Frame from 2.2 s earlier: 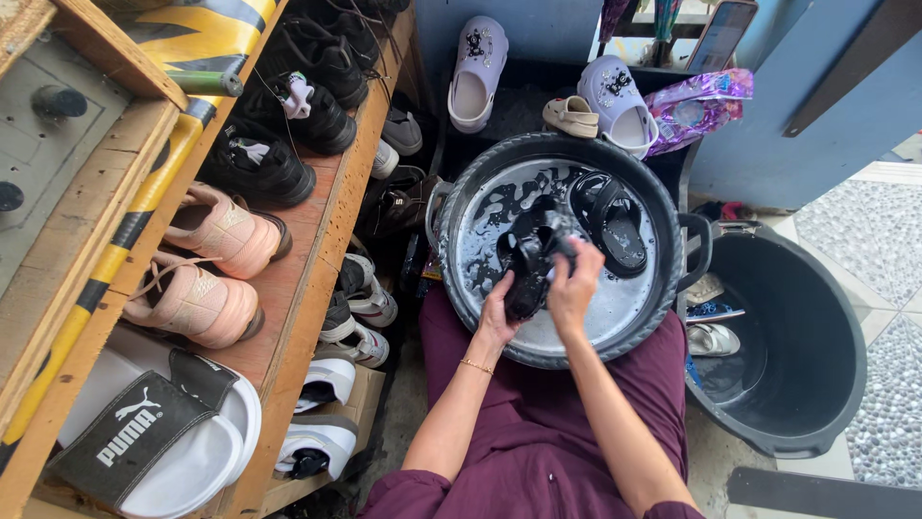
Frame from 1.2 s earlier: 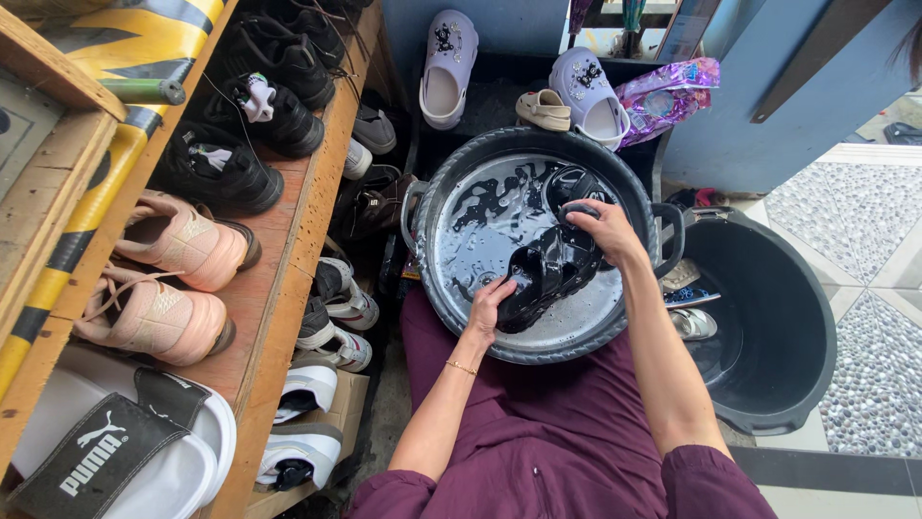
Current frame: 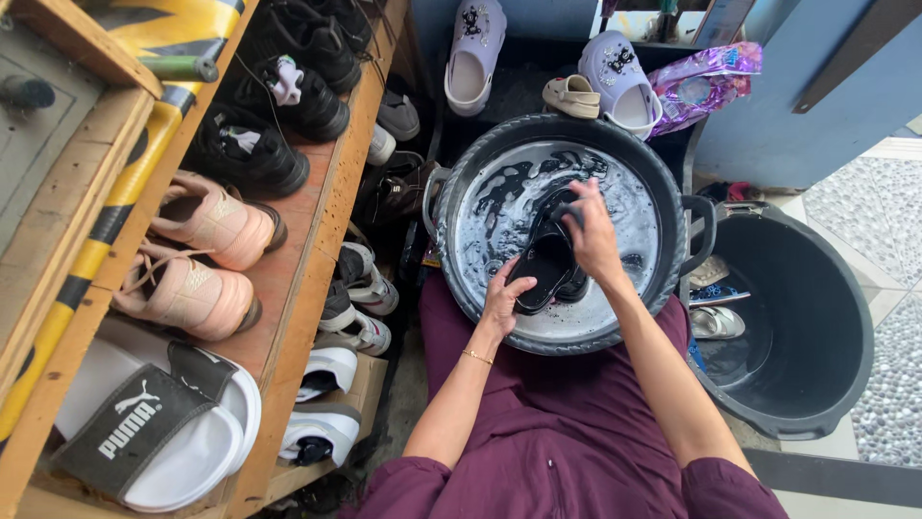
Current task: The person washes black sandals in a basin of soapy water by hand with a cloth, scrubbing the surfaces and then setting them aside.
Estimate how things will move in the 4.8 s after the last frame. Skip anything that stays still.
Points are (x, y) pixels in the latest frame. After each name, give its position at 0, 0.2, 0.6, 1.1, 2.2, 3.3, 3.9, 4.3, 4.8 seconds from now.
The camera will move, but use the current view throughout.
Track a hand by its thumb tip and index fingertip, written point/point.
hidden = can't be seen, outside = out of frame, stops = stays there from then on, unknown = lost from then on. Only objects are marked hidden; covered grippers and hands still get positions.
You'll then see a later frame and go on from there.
black sandal: (547, 257) (548, 255) (563, 251) (530, 241) (532, 249) (536, 249) (530, 248) (538, 232) (548, 240)
gray and white washing cloth: (571, 215) (573, 215) (600, 208) (551, 218) (534, 228) (547, 247) (549, 239) (540, 254) (538, 266)
left hand: (531, 281)/(530, 259) (531, 279)/(526, 257) (546, 294)/(532, 262) (539, 285)/(516, 264) (538, 285)/(513, 266) (540, 282)/(514, 259) (516, 279)/(522, 268) stops
right hand: (567, 219)/(571, 208) (569, 217)/(573, 203) (595, 200)/(602, 191) (512, 271)/(528, 261) (531, 255)/(519, 242) (540, 267)/(538, 248) (540, 258)/(552, 236) (533, 262)/(539, 235) (524, 302)/(520, 268)

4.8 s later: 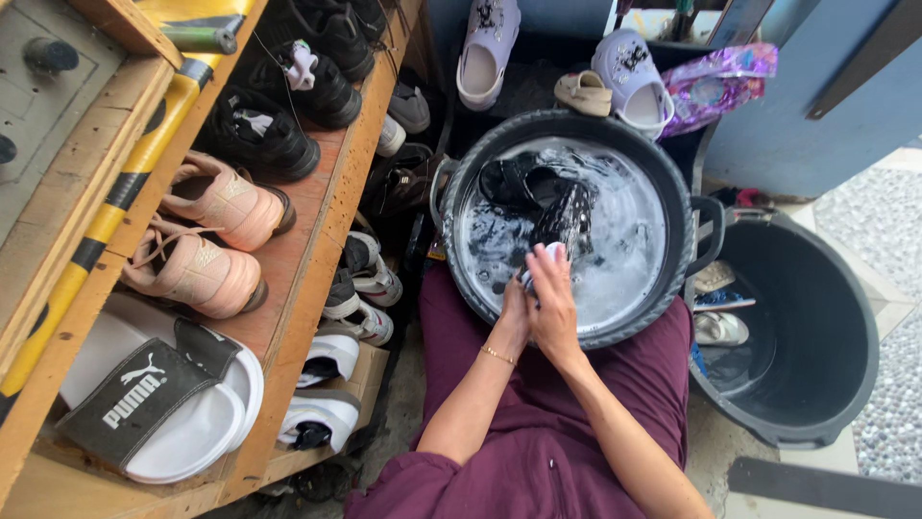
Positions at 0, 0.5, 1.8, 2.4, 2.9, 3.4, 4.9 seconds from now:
black sandal: (559, 231) (543, 222) (526, 254) (537, 250) (555, 248) (538, 237) (535, 236)
gray and white washing cloth: (549, 255) (530, 256) (548, 193) (557, 187) (585, 167) (536, 238) (536, 246)
left hand: (527, 262)/(547, 257) (511, 251)/(522, 243) (511, 262)/(523, 266) (516, 265)/(524, 268) (522, 269)/(529, 271) (512, 261)/(522, 265) (510, 260)/(528, 274)
right hand: (533, 291)/(530, 257) (521, 288)/(516, 253) (532, 232)/(532, 196) (552, 202)/(554, 175) (578, 159)/(582, 160) (530, 251)/(531, 225) (544, 254)/(541, 231)

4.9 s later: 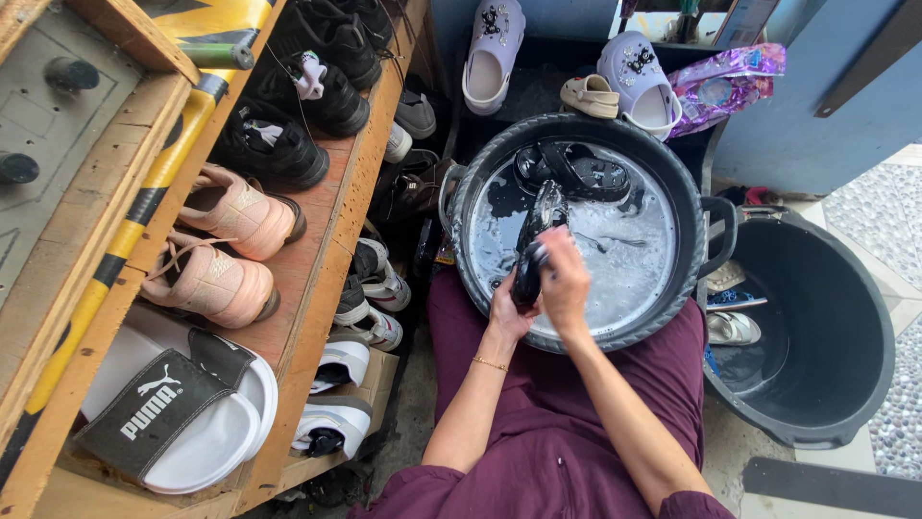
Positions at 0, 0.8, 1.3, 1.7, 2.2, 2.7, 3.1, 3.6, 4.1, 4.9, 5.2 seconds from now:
black sandal: (537, 242) (538, 234) (553, 245) (561, 259) (562, 259) (556, 260) (561, 262) (562, 262) (559, 270) (549, 259) (563, 266)
gray and white washing cloth: (539, 252) (525, 254) (599, 211) (608, 215) (577, 194) (567, 207) (589, 211) (596, 186) (584, 202) (597, 228) (600, 209)
left hand: (513, 266)/(531, 280) (507, 268)/(521, 264) (517, 266)/(544, 279) (558, 288)/(534, 248) (544, 294)/(532, 248) (550, 289)/(534, 245) (548, 278)/(539, 252) (546, 280)/(547, 255) (544, 277)/(549, 270) (524, 261)/(532, 268) (527, 265)/(539, 270)
right hand: (547, 260)/(543, 237) (532, 277)/(522, 249) (570, 218)/(585, 199) (614, 207)/(590, 222) (566, 189)/(576, 196) (569, 214)/(568, 201) (581, 234)/(574, 197) (595, 172)/(601, 199) (571, 216)/(581, 201) (593, 239)/(607, 212) (606, 195)/(599, 196)

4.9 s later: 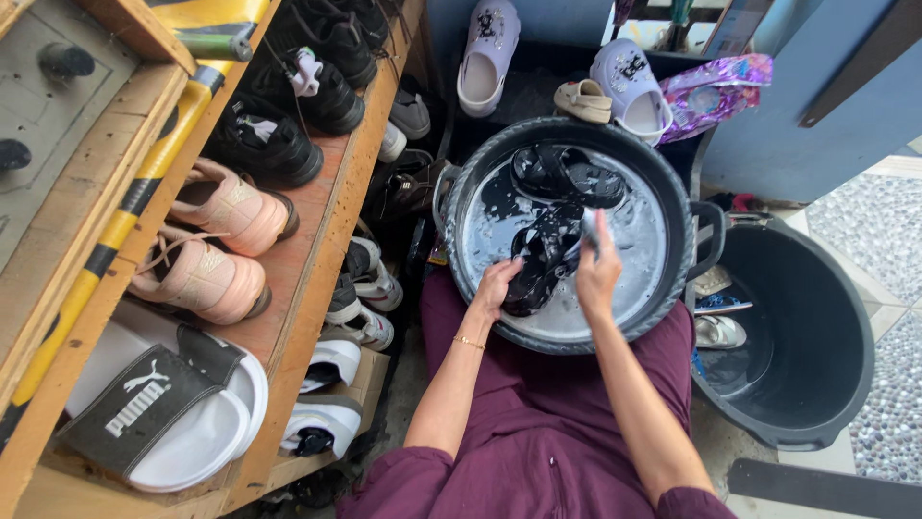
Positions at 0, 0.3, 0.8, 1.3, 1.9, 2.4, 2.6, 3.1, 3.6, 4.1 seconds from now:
black sandal: (543, 259) (557, 266) (523, 251) (512, 242) (508, 235) (522, 246) (516, 241) (523, 244) (531, 249) (504, 242)
gray and white washing cloth: (591, 228) (593, 209) (540, 255) (511, 265) (509, 271) (549, 236) (542, 245) (560, 229) (574, 227) (522, 294)
left hand: (518, 261)/(526, 268) (521, 265)/(533, 269) (501, 252)/(514, 253) (494, 250)/(508, 254) (489, 249)/(505, 251) (501, 252)/(517, 254) (495, 250)/(509, 251) (501, 251)/(515, 251) (511, 253)/(525, 255) (493, 249)/(512, 252)
right hand: (587, 239)/(601, 213) (599, 196)/(592, 197) (539, 262)/(548, 249) (520, 285)/(521, 248) (519, 285)/(525, 251) (562, 217)/(567, 216) (528, 256)/(545, 247) (554, 231)/(562, 233) (583, 211)/(582, 216) (537, 275)/(530, 279)

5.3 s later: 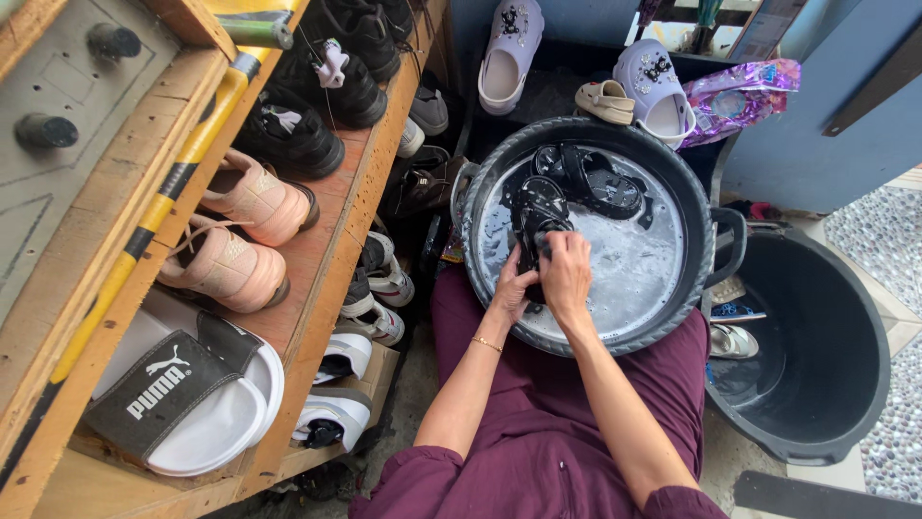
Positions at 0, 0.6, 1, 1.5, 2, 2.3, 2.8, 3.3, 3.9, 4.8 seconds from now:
black sandal: (540, 228) (546, 229) (553, 234) (551, 229) (531, 223) (532, 229) (524, 226) (514, 227) (518, 221) (530, 225)
gray and white washing cloth: (545, 242) (550, 246) (563, 236) (561, 235) (536, 240) (547, 226) (534, 231) (533, 251) (529, 245) (540, 231)
left hand: (540, 275)/(529, 236) (542, 279)/(530, 242) (547, 283)/(542, 250) (543, 282)/(540, 251) (531, 269)/(521, 243) (538, 279)/(526, 247) (528, 275)/(516, 246) (520, 267)/(509, 241) (521, 268)/(514, 241) (529, 276)/(523, 246)
right hand: (547, 252)/(550, 232) (550, 253)/(553, 233) (556, 254)/(553, 237) (533, 249)/(542, 235) (528, 266)/(530, 241) (545, 242)/(540, 225) (545, 246)/(528, 227) (528, 263)/(519, 251) (536, 276)/(524, 243) (544, 251)/(527, 235)

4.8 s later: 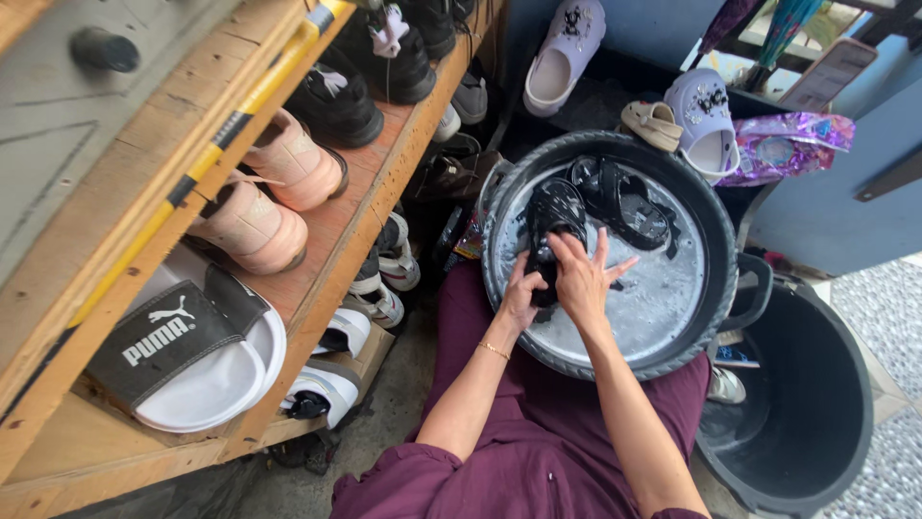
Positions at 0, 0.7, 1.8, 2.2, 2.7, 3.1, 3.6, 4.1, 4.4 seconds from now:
black sandal: (553, 231) (549, 229) (580, 265) (582, 273) (589, 264) (563, 270) (569, 270) (568, 273) (568, 283)
gray and white washing cloth: (565, 239) (558, 239) (612, 276) (618, 286) (621, 289) (623, 263) (570, 255) (562, 262) (578, 243)
left hand: (543, 282)/(541, 250) (537, 280)/(537, 248) (544, 376)/(510, 274) (556, 430)/(520, 297) (604, 274)/(545, 207) (555, 268)/(539, 253) (559, 269)/(548, 262) (559, 270)/(547, 264) (563, 276)/(549, 268)
right hand: (565, 260)/(550, 240) (561, 264)/(552, 244) (603, 274)/(612, 272) (603, 277)/(616, 274) (606, 277)/(619, 282) (624, 266)/(624, 251) (578, 264)/(573, 249) (569, 262)/(562, 251) (580, 241)/(576, 230)

